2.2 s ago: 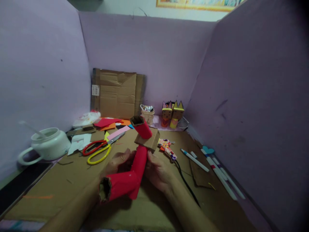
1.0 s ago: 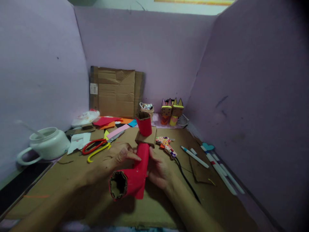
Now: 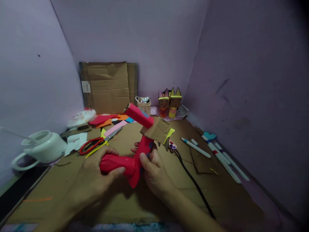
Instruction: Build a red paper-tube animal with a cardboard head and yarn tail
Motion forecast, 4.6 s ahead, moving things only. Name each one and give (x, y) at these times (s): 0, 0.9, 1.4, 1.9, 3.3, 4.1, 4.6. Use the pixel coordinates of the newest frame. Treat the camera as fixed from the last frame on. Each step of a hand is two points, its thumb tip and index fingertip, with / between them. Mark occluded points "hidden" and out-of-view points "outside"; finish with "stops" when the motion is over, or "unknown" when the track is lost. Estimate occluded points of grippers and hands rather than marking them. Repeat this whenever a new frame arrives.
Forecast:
red paper-tube animal with cardboard head: (144, 150) (147, 150) (152, 152) (150, 154) (147, 152) (148, 150) (148, 150)
left hand: (124, 164)/(116, 156) (129, 166)/(121, 157) (131, 176)/(125, 166) (131, 175)/(127, 171) (134, 186)/(138, 171) (141, 186)/(148, 173) (145, 183)/(150, 174)
right hand: (141, 153)/(141, 143) (145, 154)/(145, 145) (155, 157)/(146, 152) (153, 156)/(146, 154) (155, 147)/(141, 152) (156, 145)/(142, 151) (156, 145)/(143, 151)

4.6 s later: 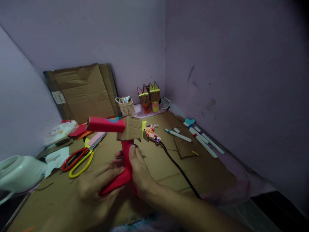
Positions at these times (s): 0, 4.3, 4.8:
red paper-tube animal with cardboard head: (127, 150) (100, 165) (116, 160)
right hand: (133, 144)/(124, 153) (103, 181)/(101, 160) (113, 163)/(111, 150)

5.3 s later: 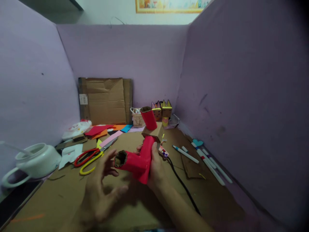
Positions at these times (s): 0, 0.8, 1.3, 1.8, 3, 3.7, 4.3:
red paper-tube animal with cardboard head: (146, 150) (139, 150) (144, 138) (128, 141) (134, 150) (137, 151) (136, 154)
left hand: (125, 181)/(117, 153) (137, 173)/(134, 179) (117, 173)/(118, 165) (104, 162)/(102, 147) (119, 165)/(117, 157) (120, 166)/(119, 156) (99, 158)/(114, 152)
right hand: (155, 142)/(141, 148) (145, 144)/(136, 147) (140, 144)/(140, 138) (138, 148)/(128, 137) (149, 162)/(153, 144) (148, 163)/(151, 156) (143, 158)/(142, 151)

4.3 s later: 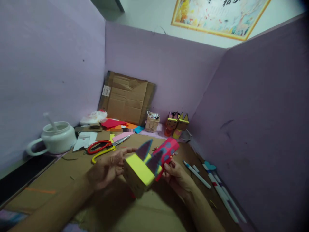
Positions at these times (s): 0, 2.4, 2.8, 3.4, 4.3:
red paper-tube animal with cardboard head: (157, 159) (138, 180) (136, 170) (130, 168) (133, 169)
right hand: (162, 166)/(159, 158) (169, 159)/(168, 153) (166, 157)/(167, 152) (169, 164)/(165, 156) (155, 182)/(149, 172)

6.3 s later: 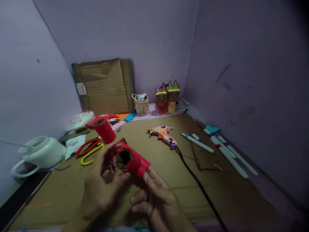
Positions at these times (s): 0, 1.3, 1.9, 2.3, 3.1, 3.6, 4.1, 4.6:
red paper-tube animal with cardboard head: (127, 153) (125, 153) (128, 152) (128, 153) (135, 136) (134, 141) (139, 140) (140, 140)
left hand: (128, 166)/(116, 143) (125, 175)/(128, 171) (127, 178)/(131, 174) (123, 181)/(127, 176) (123, 180)/(123, 160) (149, 164)/(149, 156) (151, 171)/(151, 160) (123, 145)/(124, 136)
right hand: (147, 176)/(137, 163) (137, 186)/(136, 165) (139, 194)/(140, 165) (137, 205)/(140, 172) unknown

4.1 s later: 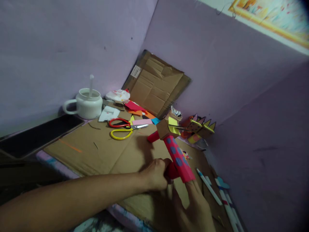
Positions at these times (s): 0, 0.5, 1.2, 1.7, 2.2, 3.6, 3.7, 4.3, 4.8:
left hand: (170, 182)/(173, 173) (152, 143)/(154, 134) (157, 143)/(157, 140) (149, 143)/(149, 136) (166, 185)/(167, 176) (167, 182)/(164, 178) (168, 183)/(164, 178) (169, 186)/(164, 177) (168, 187)/(164, 177)
right hand: (176, 187)/(175, 168) (177, 183)/(176, 172) (178, 182)/(176, 171) (179, 184)/(175, 178) (179, 183)/(174, 177) (176, 184)/(173, 174) stops

